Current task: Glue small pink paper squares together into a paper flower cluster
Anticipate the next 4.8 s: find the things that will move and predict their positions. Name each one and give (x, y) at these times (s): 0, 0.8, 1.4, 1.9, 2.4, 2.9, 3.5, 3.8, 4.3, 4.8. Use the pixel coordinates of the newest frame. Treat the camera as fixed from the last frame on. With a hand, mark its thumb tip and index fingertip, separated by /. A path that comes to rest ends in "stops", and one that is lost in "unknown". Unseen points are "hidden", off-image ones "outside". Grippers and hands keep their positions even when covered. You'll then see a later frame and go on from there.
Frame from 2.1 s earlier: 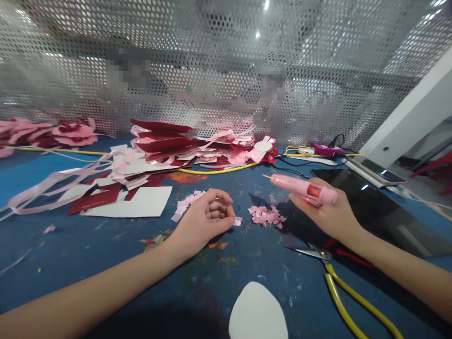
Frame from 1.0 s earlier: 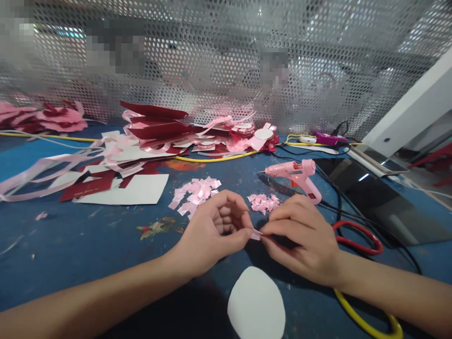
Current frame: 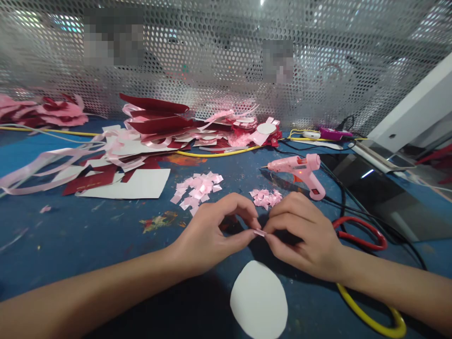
small pink paper square: (260, 233) (260, 240) (258, 233) (257, 227) (239, 198) hidden hidden hidden hidden hidden
left hand: (255, 231)/(256, 223) (252, 235)/(258, 232) (244, 238)/(254, 252) (247, 228)/(248, 229) (240, 208)/(239, 190) (245, 202)/(244, 204) (268, 194)/(263, 189) (281, 205)/(277, 191) (283, 224)/(289, 202) (289, 224)/(293, 209)
right hand: (268, 230)/(265, 235) (266, 236)/(264, 238) (265, 244)/(267, 253) (264, 235)/(268, 228) (257, 250)/(254, 244) (256, 249)/(256, 246) (347, 209)/(345, 215) (343, 191)/(348, 183) (352, 204)/(353, 194) (348, 206)/(347, 195)

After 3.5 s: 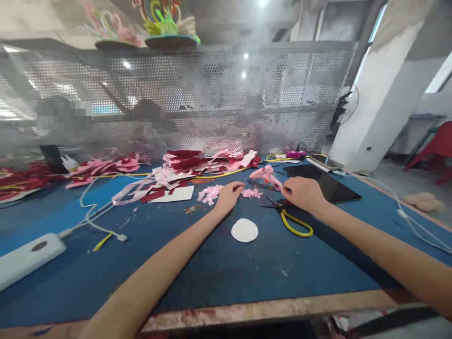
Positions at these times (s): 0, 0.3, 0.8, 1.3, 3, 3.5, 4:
left hand: (246, 186)/(245, 185) (252, 189)/(251, 184) (256, 201)/(259, 190) (260, 200)/(262, 193) (259, 196)/(259, 192) (228, 183)/(227, 178) (221, 189)/(218, 183)
right hand: (282, 186)/(287, 191) (284, 180)/(288, 176) (294, 187)/(296, 182) (290, 187)/(292, 183) (282, 194)/(284, 191) (281, 192)/(286, 194) (280, 190)/(286, 199)

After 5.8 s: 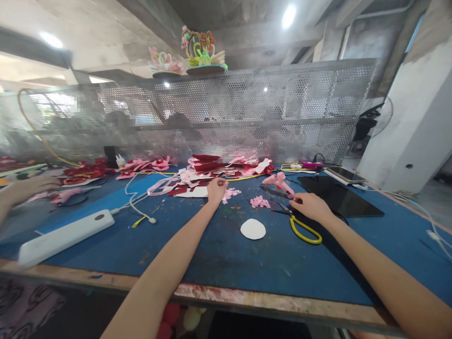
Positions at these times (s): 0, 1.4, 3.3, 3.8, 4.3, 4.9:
pink hot glue gun: (278, 181) (278, 181) (276, 185) (264, 191) stops
right hand: (291, 204)/(295, 203) (291, 215)/(289, 220) (275, 191)/(276, 188) (265, 196)/(268, 198) stops

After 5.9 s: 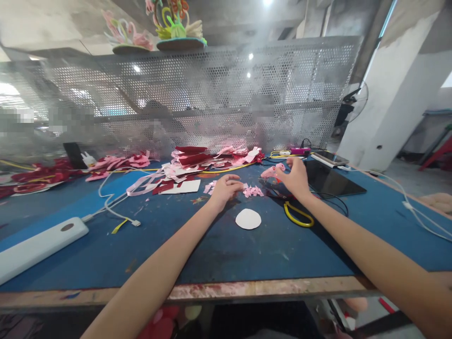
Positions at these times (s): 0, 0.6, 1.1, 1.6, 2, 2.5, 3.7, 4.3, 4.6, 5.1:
left hand: (246, 187)/(239, 180) (252, 189)/(246, 177) (250, 188)/(247, 180) (252, 186)/(251, 185) (252, 186)/(252, 185) (251, 185)/(246, 183) (251, 186)/(250, 186) (251, 185)/(250, 185) (251, 185)/(250, 184) (253, 185)/(247, 182)
right hand: (276, 169)/(282, 164) (255, 190)/(253, 192) (254, 187)/(254, 189) (253, 186)/(253, 186) (254, 186)/(254, 186) (253, 189)/(253, 179) (254, 185)/(253, 186) stops

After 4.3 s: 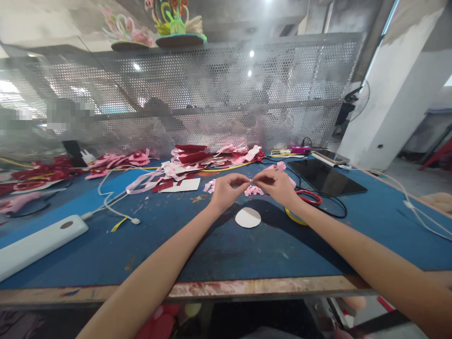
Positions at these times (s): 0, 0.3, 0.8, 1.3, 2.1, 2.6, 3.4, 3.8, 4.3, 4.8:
left hand: (250, 184)/(250, 183) (251, 183)/(250, 183) (252, 183)/(247, 180) (251, 184)/(244, 177) (245, 195)/(249, 190) (245, 195)/(248, 190) (258, 187)/(259, 186) (254, 186)/(253, 188) (243, 175)/(244, 182) (257, 194)/(260, 184)
right hand: (254, 182)/(253, 183) (254, 182)/(253, 183) (254, 183)/(254, 182) (252, 184)/(260, 176) (252, 193)/(252, 196) (250, 190)/(254, 193) (255, 185)/(255, 188) (254, 185)/(256, 189) (256, 183)/(260, 179) (254, 188)/(261, 186)

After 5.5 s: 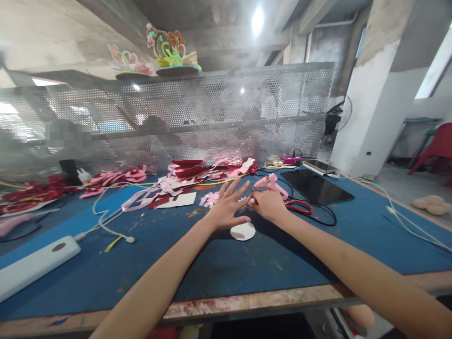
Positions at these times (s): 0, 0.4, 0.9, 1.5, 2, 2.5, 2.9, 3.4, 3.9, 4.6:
left hand: (251, 222)/(256, 199) (252, 222)/(256, 198) (252, 221)/(254, 196) (220, 198)/(219, 193) (213, 198)/(211, 194) (209, 194)/(206, 191) (208, 193)/(205, 189) (208, 193)/(205, 190) (209, 192)/(206, 188) (210, 192)/(208, 189)
right hand: (250, 203)/(254, 198) (251, 203)/(253, 197) (251, 201)/(254, 195) (253, 201)/(256, 196) (251, 200)/(252, 193) (251, 201)/(251, 195) (250, 200)/(250, 194) (250, 199)/(251, 194) (260, 183)/(265, 188) (271, 181)/(274, 179)

